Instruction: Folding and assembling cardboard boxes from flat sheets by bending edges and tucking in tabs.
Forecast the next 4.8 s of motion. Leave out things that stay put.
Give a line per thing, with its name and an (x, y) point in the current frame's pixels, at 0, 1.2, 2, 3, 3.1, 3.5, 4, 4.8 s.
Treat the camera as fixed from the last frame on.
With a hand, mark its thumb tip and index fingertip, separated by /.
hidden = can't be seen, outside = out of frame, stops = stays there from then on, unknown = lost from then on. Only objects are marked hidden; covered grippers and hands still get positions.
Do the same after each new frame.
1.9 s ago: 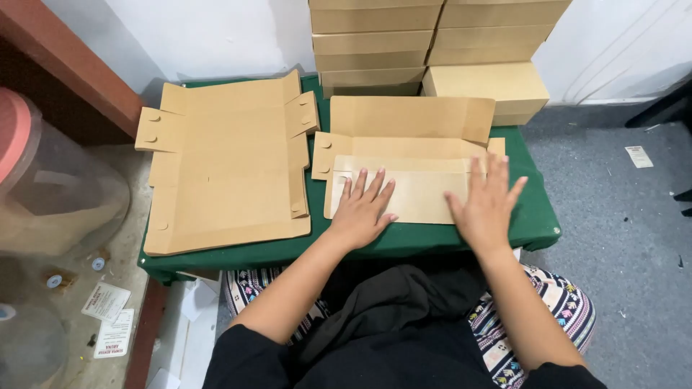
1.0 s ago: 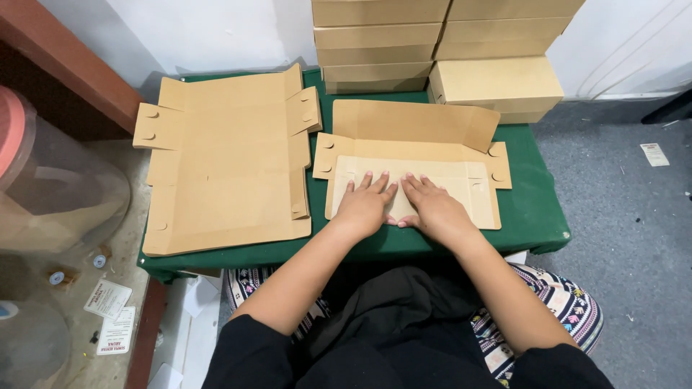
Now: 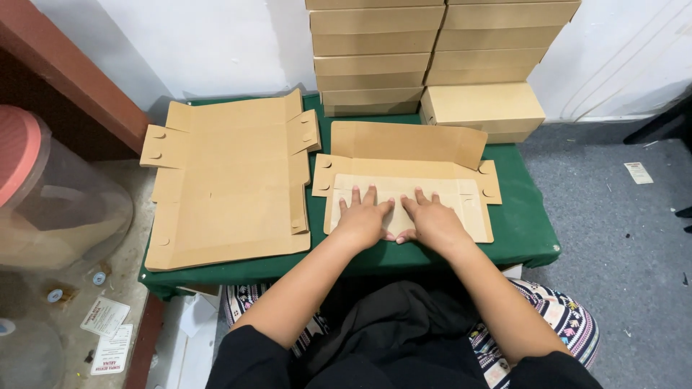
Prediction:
left hand: (391, 237)/(391, 203) (389, 236)/(391, 202) (390, 233)/(390, 202) (376, 238)/(387, 204) (372, 237)/(383, 202) (371, 235)/(351, 194) (361, 233)/(351, 192) (360, 225)/(343, 185)
right hand: (402, 237)/(404, 199) (401, 234)/(405, 198) (398, 235)/(405, 200) (422, 243)/(408, 208) (432, 243)/(413, 210) (432, 239)/(436, 205) (459, 242)/(453, 200) (472, 233)/(496, 216)

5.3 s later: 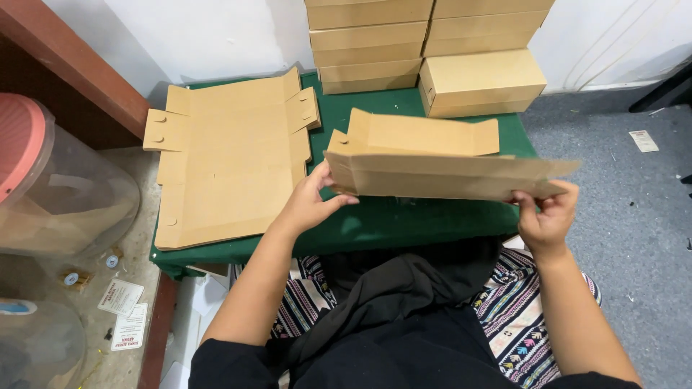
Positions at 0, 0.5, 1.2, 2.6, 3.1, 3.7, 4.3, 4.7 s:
brown die-cut cardboard box blank: (432, 162) (428, 162) (417, 172) stops
left hand: (353, 198)/(346, 153) (355, 174)/(342, 157) (393, 213)/(385, 180) (354, 158)/(358, 156) (340, 163)/(333, 162) (334, 153)/(357, 171) (352, 151)/(373, 169) (353, 153)/(374, 172)
right hand: (519, 194)/(545, 187) (497, 158)/(520, 153) (479, 162)/(496, 151) (394, 184)/(392, 175) stops

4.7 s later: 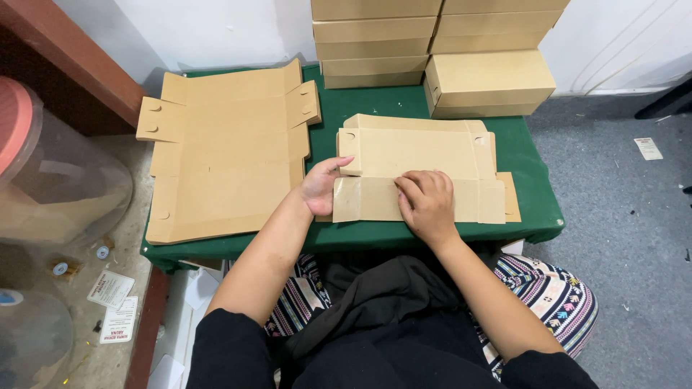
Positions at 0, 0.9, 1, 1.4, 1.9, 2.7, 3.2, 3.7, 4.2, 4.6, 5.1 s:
left hand: (357, 155)/(377, 175) (371, 184)/(356, 156) (382, 200)/(378, 170) (384, 216)/(372, 179) (379, 224)/(372, 180) (379, 218)/(374, 181) (367, 224)/(374, 183) (366, 223)/(366, 180) (359, 222)/(346, 174) (360, 223)/(344, 175) (363, 215)/(350, 166)
right hand: (402, 189)/(398, 181) (393, 195)/(390, 191) (390, 196)/(391, 191) (390, 217)/(391, 188) (403, 223)/(390, 188) (412, 224)/(401, 176) (429, 227)/(407, 178) (438, 225)/(431, 177) (461, 225)/(467, 173) (477, 227)/(482, 176) (476, 225)/(512, 186)

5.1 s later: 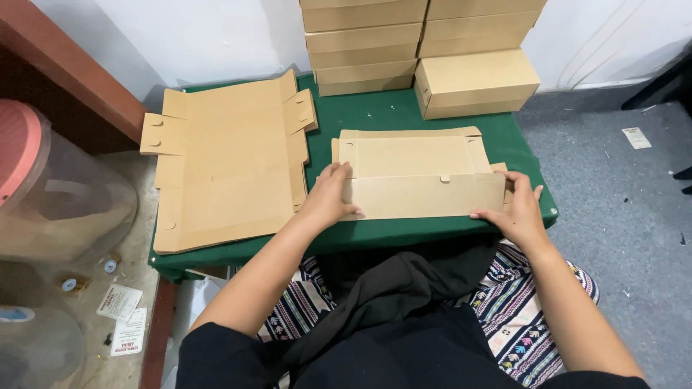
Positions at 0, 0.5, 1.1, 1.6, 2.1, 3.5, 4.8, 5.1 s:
brown die-cut cardboard box blank: (417, 176) (424, 170) (428, 155) (422, 142) (428, 138) (417, 147) (415, 147) (413, 144)
left hand: (362, 212)/(347, 166) (337, 169)/(340, 165) (344, 174)/(343, 138) (338, 159)/(335, 130) (343, 143)/(334, 110) (404, 206)/(401, 170) (387, 208)/(397, 179) (386, 207)/(382, 172)
right hand: (472, 217)/(504, 177) (495, 194)/(530, 179) (494, 195)/(520, 166) (497, 175)/(522, 159) (499, 167)/(521, 150) (401, 209)/(406, 166) (432, 217)/(412, 179) (433, 216)/(430, 172)

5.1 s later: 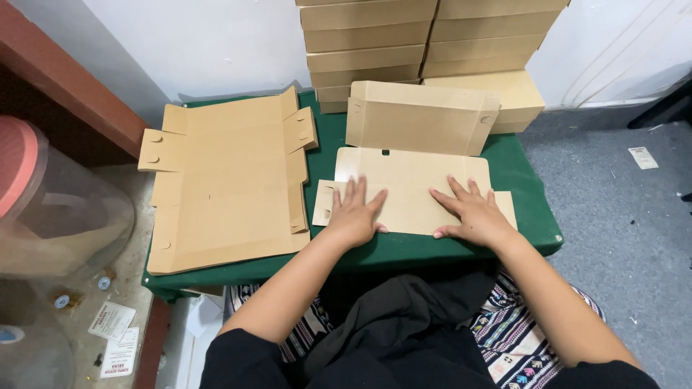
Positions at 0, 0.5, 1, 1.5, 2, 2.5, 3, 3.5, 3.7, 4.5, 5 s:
brown die-cut cardboard box blank: (415, 164) (416, 164) (417, 167) (438, 184) (461, 202) (619, 156) (445, 167) (433, 188) stops
left hand: (387, 229)/(384, 192) (373, 231)/(372, 189) (374, 231)/(359, 188) (371, 244)/(365, 199) (394, 230)/(380, 194) (388, 208)/(387, 185) (331, 188)/(341, 181) (339, 220)/(325, 190) (331, 221)/(318, 187) (353, 248)/(356, 212) (339, 241)/(340, 238)
right hand: (435, 239)/(432, 193) (455, 240)/(439, 196) (458, 226)/(478, 177) (498, 173)/(505, 157) (565, 192)/(517, 185) outside (416, 240)/(396, 225) (490, 199)/(534, 166) (521, 212)/(541, 179) (474, 214)/(510, 165) (357, 260)/(358, 235)

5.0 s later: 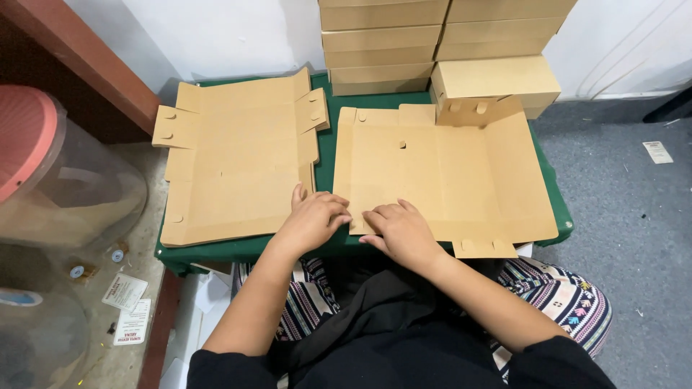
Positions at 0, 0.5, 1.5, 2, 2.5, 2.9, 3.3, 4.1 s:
left hand: (347, 221)/(348, 219) (342, 206)/(342, 192) (348, 227)/(347, 203) (354, 213)/(345, 207) (358, 208)/(360, 203) (354, 222)/(366, 212) (350, 225)/(365, 212) (399, 231)/(407, 202)
right hand: (364, 241)/(365, 216) (358, 236)/(347, 216) (372, 238)/(371, 223) (377, 204)/(379, 206) (372, 223)/(372, 220) (378, 226)/(371, 217) (411, 236)/(385, 212) (426, 224)/(419, 222)

